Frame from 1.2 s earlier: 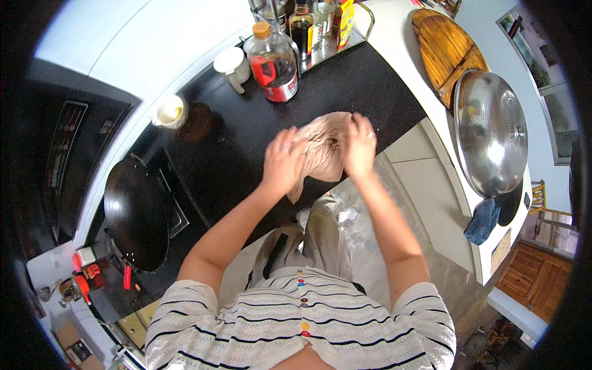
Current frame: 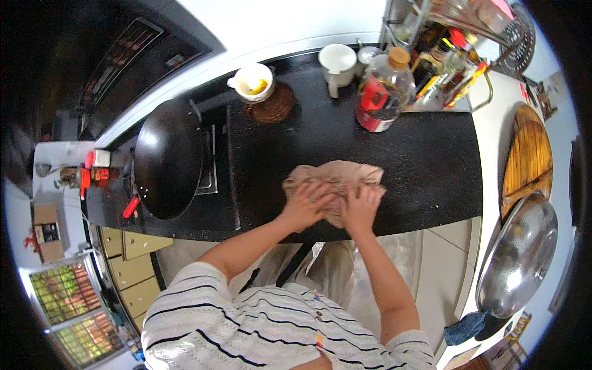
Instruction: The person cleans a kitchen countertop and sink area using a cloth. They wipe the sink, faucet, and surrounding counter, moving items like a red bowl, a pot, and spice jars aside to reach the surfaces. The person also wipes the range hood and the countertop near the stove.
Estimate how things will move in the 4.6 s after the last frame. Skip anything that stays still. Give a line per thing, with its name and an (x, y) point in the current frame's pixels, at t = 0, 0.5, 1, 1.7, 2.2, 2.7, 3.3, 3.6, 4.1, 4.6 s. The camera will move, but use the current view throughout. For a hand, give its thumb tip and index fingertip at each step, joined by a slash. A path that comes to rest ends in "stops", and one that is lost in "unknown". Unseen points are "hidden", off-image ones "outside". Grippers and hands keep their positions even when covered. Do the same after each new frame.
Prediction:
beige cloth: (335, 188) (277, 179) (277, 179) (277, 178) (423, 184) (477, 120) (477, 120) (466, 163) (347, 193) (346, 187)
brown jar with white funnel cup on top: (265, 96) (262, 99) (284, 77) (304, 64) stops
left hand: (322, 212)/(333, 195) (267, 140)/(246, 119) (287, 118)/(272, 94) (273, 173)/(264, 157) (437, 187)/(446, 171) (487, 116)/(486, 103) (488, 120)/(487, 106) (478, 166)/(481, 152) (345, 201)/(347, 184) (342, 201)/(350, 179)
right hand: (343, 200)/(351, 183) (267, 123)/(293, 94) (286, 98)/(308, 68) (280, 197)/(280, 174) (424, 200)/(438, 186) (488, 128)/(493, 122) (484, 131)/(491, 124) (466, 174)/(479, 171) (351, 206)/(361, 192) (363, 200)/(362, 185)

